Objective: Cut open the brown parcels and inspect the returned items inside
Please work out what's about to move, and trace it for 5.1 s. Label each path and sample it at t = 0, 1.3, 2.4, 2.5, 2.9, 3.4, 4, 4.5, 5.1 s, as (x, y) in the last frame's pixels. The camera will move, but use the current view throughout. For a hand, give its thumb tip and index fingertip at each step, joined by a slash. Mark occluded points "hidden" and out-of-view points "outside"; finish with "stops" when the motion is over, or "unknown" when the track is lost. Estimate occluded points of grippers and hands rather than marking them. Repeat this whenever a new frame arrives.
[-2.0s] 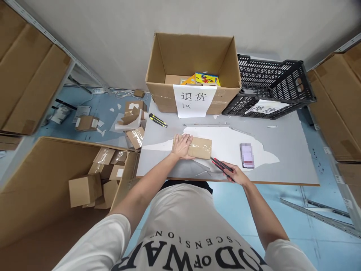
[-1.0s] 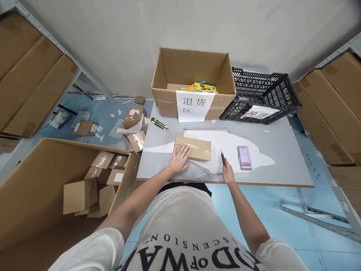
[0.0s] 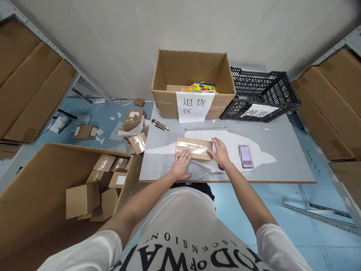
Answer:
left hand: (192, 174)/(192, 154) (191, 178)/(193, 155) (175, 157)/(181, 141) (175, 157)/(181, 141) (175, 156)/(181, 140) (189, 154)/(189, 153) (191, 159)/(186, 142) (186, 166)/(177, 142) (186, 167)/(175, 141)
right hand: (210, 150)/(214, 139) (204, 133)/(208, 135) (208, 161)/(201, 157) (207, 165)/(200, 161) (206, 171)/(198, 164) (202, 154)/(196, 153) (200, 157)/(205, 147) (207, 160)/(214, 145) (208, 156)/(217, 145)

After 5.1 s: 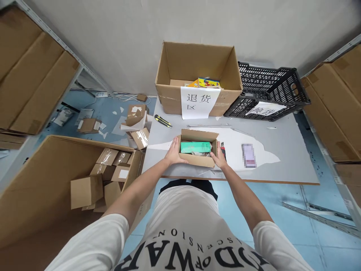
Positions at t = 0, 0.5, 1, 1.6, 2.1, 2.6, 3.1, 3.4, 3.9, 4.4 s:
brown cardboard parcel with tabbed flaps: (198, 148) (193, 142) (194, 142) (192, 142) (191, 143) (193, 143) (197, 143) (197, 144) (194, 129) (195, 131)
green product box: (196, 147) (196, 147) (188, 142) (187, 143) (187, 142) (189, 142) (192, 139) (193, 140) (204, 138) (201, 163)
left hand: (188, 163)/(178, 137) (185, 157)/(174, 134) (185, 157)/(174, 134) (185, 157)/(174, 135) (184, 157)/(173, 135) (187, 157)/(175, 135) (191, 156)/(186, 141) (190, 156)/(188, 150) (190, 143)/(188, 138) (189, 143)/(191, 139)
right hand: (211, 153)/(220, 142) (207, 146)/(215, 133) (200, 140)/(195, 138) (202, 144)/(197, 139) (203, 145)/(199, 137) (204, 147)/(197, 136) (206, 140)/(197, 131) (207, 139)/(198, 131) (220, 137)/(211, 124) (209, 160)/(202, 148)

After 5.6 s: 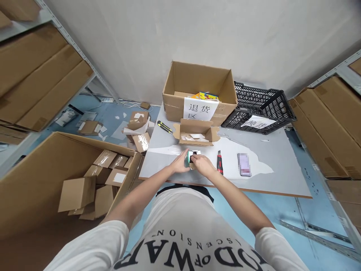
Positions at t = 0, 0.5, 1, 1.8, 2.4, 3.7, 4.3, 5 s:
white bottle with metal lid: hidden hidden (192, 158) (193, 155) (200, 149) (207, 146) (208, 143) (202, 148)
left hand: (190, 168)/(191, 151) (194, 164)/(195, 153) (194, 167)/(191, 150) (195, 167)/(191, 150) (197, 168)/(191, 148) (203, 152)/(206, 151) (203, 149)/(200, 139) (202, 156)/(200, 143)
right hand: (196, 163)/(192, 162) (200, 159)/(197, 157) (191, 162)/(196, 155) (196, 157)/(197, 148) (207, 145)/(205, 136) unknown

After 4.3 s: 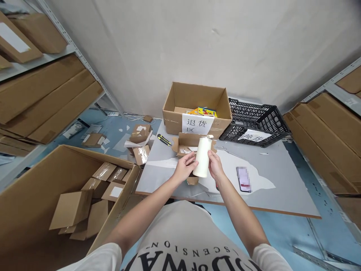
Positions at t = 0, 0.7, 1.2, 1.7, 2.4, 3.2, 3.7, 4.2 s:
green product box: (192, 179) (192, 179) (192, 179) (192, 179) (192, 179) (192, 179) (188, 175) (185, 174)
white bottle with metal lid: (202, 157) (196, 162) (197, 166) (199, 159) (196, 160) (200, 162) (194, 165) (189, 164)
left hand: (198, 163)/(195, 153) (196, 171)/(195, 157) (192, 170)/(198, 165) (192, 176)/(188, 166) (181, 172)/(189, 168) (180, 186)/(182, 158) (189, 185)/(190, 161) (186, 179)/(189, 164)
right hand: (209, 151)/(205, 152) (210, 157)/(206, 152) (209, 150)/(201, 151) (212, 146)/(211, 148) (212, 150)/(210, 138) (209, 163)/(208, 150) (201, 169)/(197, 157) (196, 169)/(192, 158)

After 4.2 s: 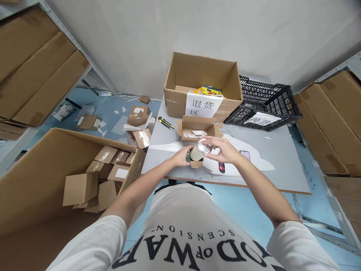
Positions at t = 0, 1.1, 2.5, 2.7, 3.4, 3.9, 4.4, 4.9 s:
green product box: (195, 160) (193, 157) (198, 157) (198, 157) (199, 153) stops
left hand: (193, 163)/(196, 148) (191, 162)/(194, 147) (191, 163)/(194, 151) (192, 163)/(194, 152) (194, 156)/(196, 150) (194, 157)/(196, 151) (193, 156)/(194, 148) (186, 157)/(188, 142)
right hand: (208, 155)/(203, 143) (198, 159)/(194, 155) (200, 172)/(197, 153) (200, 168)/(199, 153) (200, 156)/(199, 144) (196, 157)/(195, 142) (195, 166)/(193, 147) (194, 160)/(190, 148)

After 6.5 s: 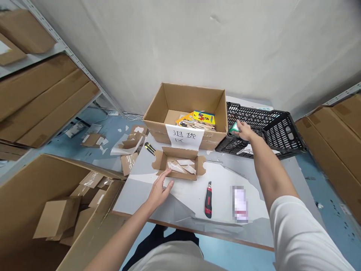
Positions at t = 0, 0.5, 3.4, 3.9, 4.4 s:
plain brown cardboard parcel: (57, 218) (57, 218) (59, 217) (56, 219) (1, 228)
right hand: (232, 132)/(235, 121) (231, 131)/(230, 127) (58, 203)/(65, 196) (57, 209)/(62, 203) (7, 222)/(19, 208)

